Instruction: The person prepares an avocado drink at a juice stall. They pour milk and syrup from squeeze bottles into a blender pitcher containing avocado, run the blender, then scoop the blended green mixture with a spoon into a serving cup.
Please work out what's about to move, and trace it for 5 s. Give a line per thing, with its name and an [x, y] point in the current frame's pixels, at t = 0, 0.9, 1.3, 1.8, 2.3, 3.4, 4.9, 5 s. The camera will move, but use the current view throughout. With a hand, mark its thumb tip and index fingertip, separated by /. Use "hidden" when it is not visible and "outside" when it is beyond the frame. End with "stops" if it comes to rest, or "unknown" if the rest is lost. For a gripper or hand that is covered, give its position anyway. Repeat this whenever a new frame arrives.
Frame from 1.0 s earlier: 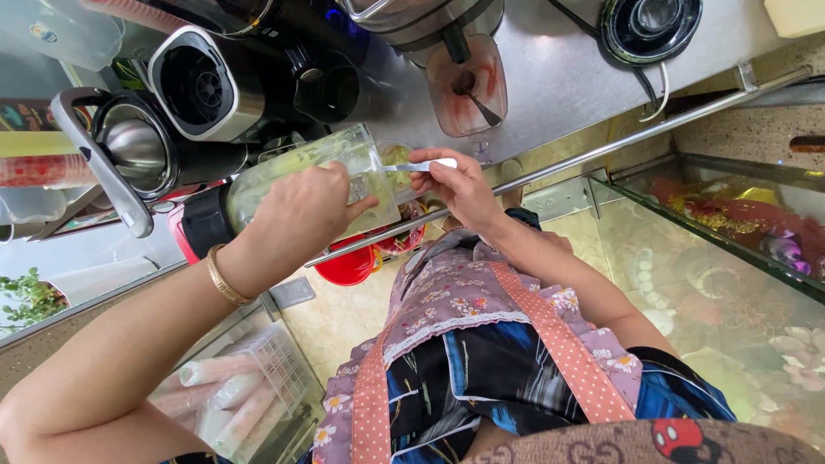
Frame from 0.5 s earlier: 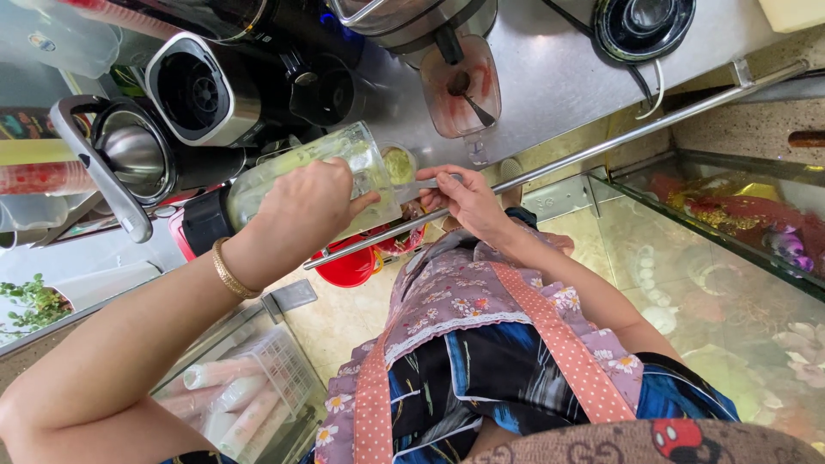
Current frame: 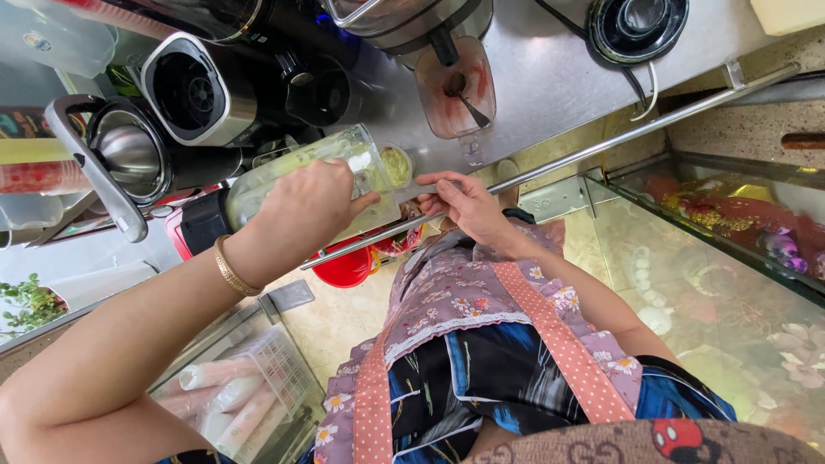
clear blender pitcher: [297, 184] [299, 184] [299, 184] [300, 190] [299, 190] [318, 200] outside outside
long metal spoon: [400, 189] [401, 196] [401, 194] [396, 195] [393, 197] [435, 161] [476, 136] [478, 137]
left hand: [379, 201]/[331, 192] [379, 194]/[333, 187] [376, 196]/[330, 186] [374, 197]/[327, 192] [373, 196]/[326, 191] [344, 218]/[306, 228] [47, 61]/[96, 112] [49, 45]/[98, 99]
right hand: [443, 182]/[421, 181] [434, 188]/[414, 187] [442, 186]/[422, 184] [426, 192]/[407, 188] [429, 198]/[412, 191] [476, 171]/[464, 160] [529, 144]/[517, 132] [532, 144]/[520, 133]

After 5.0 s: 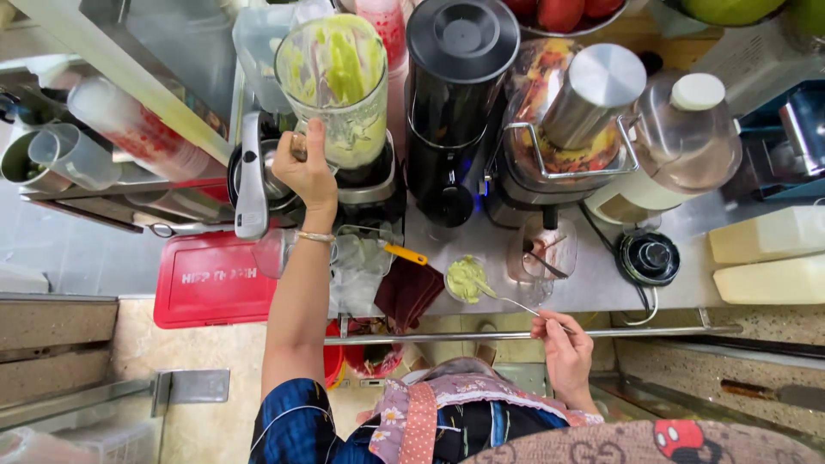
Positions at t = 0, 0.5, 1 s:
clear blender pitcher: [338, 88] [326, 105] [318, 117]
left hand: [314, 122]/[305, 158] [379, 147]/[372, 152] [380, 155]/[374, 151]

